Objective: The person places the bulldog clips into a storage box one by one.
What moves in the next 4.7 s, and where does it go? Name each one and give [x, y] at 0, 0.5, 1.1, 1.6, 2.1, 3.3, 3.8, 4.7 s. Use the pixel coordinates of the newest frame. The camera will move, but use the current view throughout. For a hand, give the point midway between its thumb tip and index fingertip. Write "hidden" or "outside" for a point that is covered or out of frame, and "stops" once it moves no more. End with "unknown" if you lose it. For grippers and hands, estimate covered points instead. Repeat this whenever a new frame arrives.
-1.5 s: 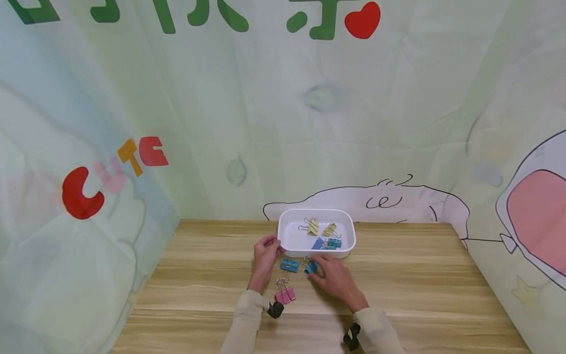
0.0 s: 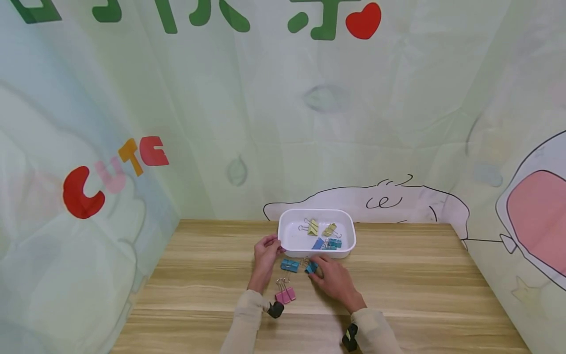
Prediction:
small teal bulldog clip: [311, 267] [311, 268] [311, 268] [310, 266] [305, 261] [308, 235] [309, 227] [299, 245]
right hand: [298, 264] [299, 265] [298, 265] [297, 263] [293, 260] [295, 234] [296, 228] [292, 226]

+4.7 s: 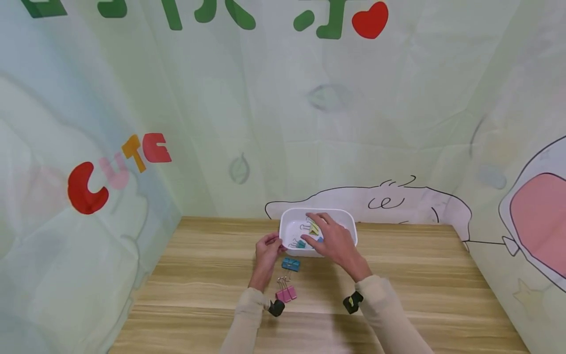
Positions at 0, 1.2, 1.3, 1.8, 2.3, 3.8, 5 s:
pink bulldog clip: [287, 294] [287, 294] [287, 294] [287, 294] [286, 294] [284, 297] [288, 275]
right hand: [294, 225] [282, 269] [282, 273] [280, 286] [277, 290] [277, 295] [281, 274]

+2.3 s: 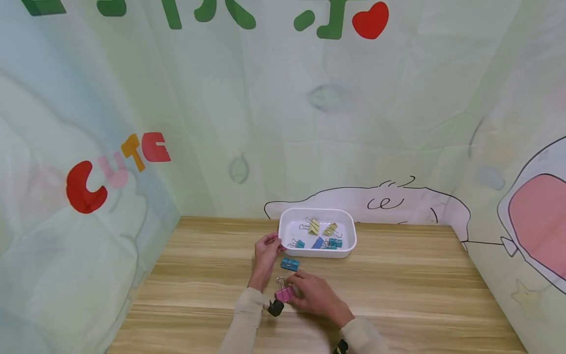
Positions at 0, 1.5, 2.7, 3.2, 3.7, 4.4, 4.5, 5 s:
pink bulldog clip: [285, 294] [284, 297] [287, 275] [294, 255] [303, 236] [309, 231] [309, 231] [309, 246]
right hand: [276, 290] [276, 295] [281, 274] [287, 254] [296, 236] [300, 232] stops

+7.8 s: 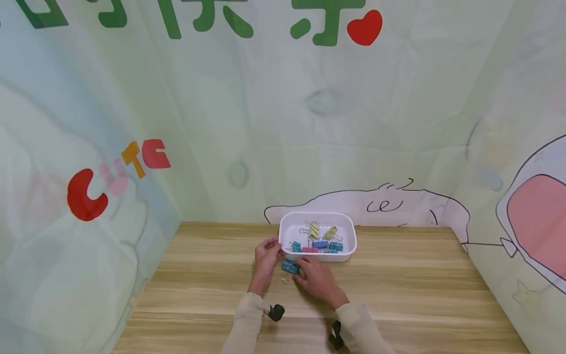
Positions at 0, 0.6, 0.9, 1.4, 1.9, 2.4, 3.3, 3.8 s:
large teal bulldog clip: [290, 266] [291, 267] [290, 267] [290, 268] [292, 269] [292, 266] [294, 239] [298, 225]
right hand: [283, 268] [284, 267] [285, 268] [284, 269] [286, 268] [286, 267] [289, 242] [293, 228]

